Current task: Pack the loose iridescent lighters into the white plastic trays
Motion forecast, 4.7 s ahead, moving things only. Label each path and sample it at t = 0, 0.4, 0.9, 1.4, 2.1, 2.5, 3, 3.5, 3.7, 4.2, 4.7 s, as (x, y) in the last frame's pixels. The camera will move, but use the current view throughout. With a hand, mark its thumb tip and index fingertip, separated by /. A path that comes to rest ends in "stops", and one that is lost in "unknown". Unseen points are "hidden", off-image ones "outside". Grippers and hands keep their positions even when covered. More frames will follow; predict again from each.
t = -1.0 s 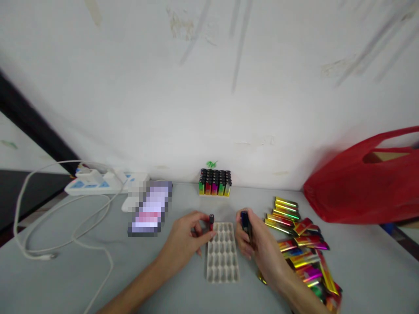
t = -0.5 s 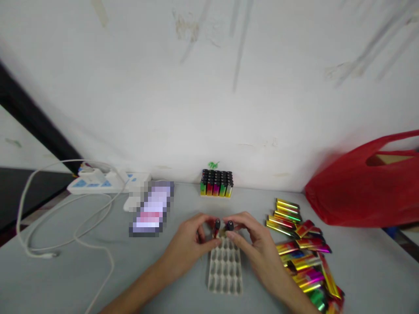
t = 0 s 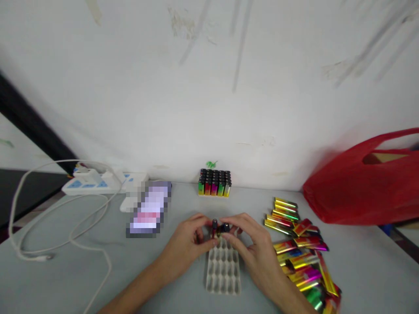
white plastic tray: (223, 266) (224, 270) (223, 268) (222, 260) stops
green-gold iridescent lighter: (277, 226) (277, 226) (277, 226) (269, 223) (253, 218) (244, 225) (246, 228) (246, 224) (247, 233) (248, 227) (251, 223)
left hand: (220, 240)/(218, 234) (220, 241)/(216, 237) (221, 242)/(217, 238) (217, 234)/(204, 239) stops
right hand: (223, 234)/(218, 224) (220, 237)/(213, 227) (246, 229)/(235, 217) (275, 219)/(270, 220) (250, 218)/(245, 213) (241, 220)/(246, 226) (245, 232)/(236, 225) (239, 227)/(239, 231) (237, 218)/(237, 228) (248, 207)/(240, 233) (250, 206)/(248, 230)

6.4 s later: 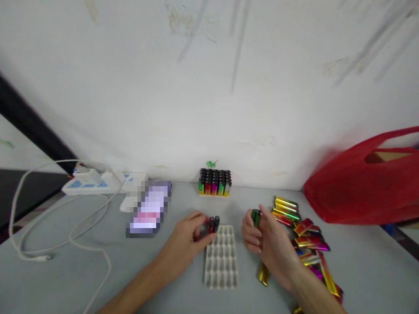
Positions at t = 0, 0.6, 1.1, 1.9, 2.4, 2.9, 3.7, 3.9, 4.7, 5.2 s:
green-gold iridescent lighter: (257, 220) (255, 221) (252, 221) (253, 223) (243, 225) (225, 227) (220, 220) stops
red-gold iridescent lighter: (282, 219) (282, 219) (282, 219) (282, 219) (282, 219) (282, 219) (282, 219) (273, 219) (252, 219) (242, 235)
left hand: (216, 233)/(202, 240) (216, 234)/(204, 239) (215, 234)/(206, 240) (215, 234)/(206, 239) (215, 234)/(207, 238) (216, 233)/(208, 239) (219, 238)/(214, 238) (218, 238)/(215, 236) (215, 229)/(209, 227) (215, 229)/(209, 228)
right hand: (255, 205)/(252, 225) (252, 207)/(252, 230) (254, 205)/(251, 235) (248, 210)/(254, 235) (245, 211)/(236, 211) (226, 230)/(223, 222) (231, 225)/(228, 216) (263, 215)/(258, 208) (251, 212)/(257, 215) (236, 234)/(240, 235)

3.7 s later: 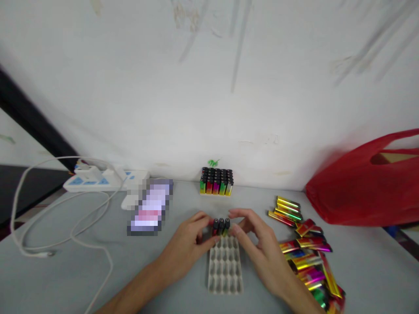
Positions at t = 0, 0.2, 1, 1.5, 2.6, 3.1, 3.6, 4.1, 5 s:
white plastic tray: (225, 263) (225, 262) (223, 251) stops
red-gold iridescent lighter: (282, 219) (275, 219) (254, 219) (244, 235) (245, 221) (248, 230) (255, 224) stops
left hand: (220, 238)/(216, 238) (220, 237)/(216, 236) (216, 229)/(211, 226) (216, 228)/(211, 227) (217, 228)/(211, 229) (217, 228)/(210, 228) (217, 228)/(212, 222) (217, 228)/(212, 218) (216, 228)/(213, 215)
right hand: (234, 225)/(230, 215) (265, 215)/(260, 207) (253, 212)/(259, 215) (238, 234)/(242, 235) (244, 219)/(239, 229) (245, 213)/(233, 233) (256, 207)/(252, 234) (255, 210)/(256, 238) (253, 215)/(259, 237)

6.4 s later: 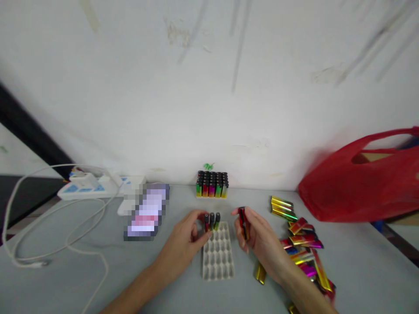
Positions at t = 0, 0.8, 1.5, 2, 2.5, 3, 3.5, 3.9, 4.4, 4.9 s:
white plastic tray: (217, 252) (218, 252) (218, 252) (218, 252) (217, 252) (218, 253) (218, 253) (219, 253) (220, 260) (220, 260)
red-gold iridescent lighter: (244, 222) (245, 223) (245, 223) (249, 224) (249, 227) (242, 224) (228, 219) (224, 226) stops
green-gold iridescent lighter: (284, 215) (284, 215) (284, 215) (284, 215) (284, 215) (284, 215) (284, 215) (284, 215) (284, 215) (275, 211)
right hand: (244, 207)/(234, 215) (245, 207)/(234, 226) (245, 209)/(234, 229) (246, 211)/(249, 236) (244, 216)/(251, 240) (243, 212)/(232, 219) (231, 220)/(229, 214) (226, 231)/(220, 224) (225, 228)/(222, 222) (281, 213)/(281, 211)

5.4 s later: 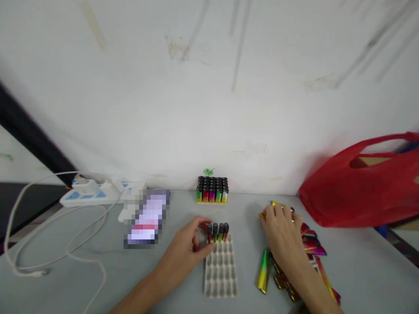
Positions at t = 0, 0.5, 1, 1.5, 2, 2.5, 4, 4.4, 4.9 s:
green-gold iridescent lighter: (263, 216) (241, 212) (251, 226) (248, 230) (250, 231) (250, 233) (232, 230) stops
right hand: (266, 215)/(265, 218) (248, 213)/(242, 212) (244, 228)/(243, 231) (244, 216)/(242, 229) (245, 217)/(250, 243) (243, 223)/(252, 248) (233, 226)/(229, 222) (232, 231)/(226, 224) (234, 234)/(228, 222)

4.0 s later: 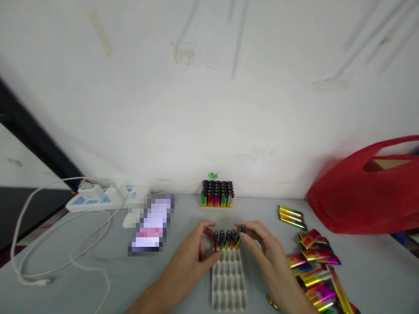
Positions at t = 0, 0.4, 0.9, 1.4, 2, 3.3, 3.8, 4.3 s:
green-gold iridescent lighter: (292, 221) (292, 221) (292, 221) (291, 220) (250, 229) (268, 240) (262, 240) (266, 239)
right hand: (241, 233)/(236, 228) (240, 238)/(233, 231) (242, 241)/(235, 228) (278, 230)/(279, 214) (254, 234)/(244, 231) (253, 224)/(246, 225) (257, 218)/(245, 230) (257, 228)/(267, 252)

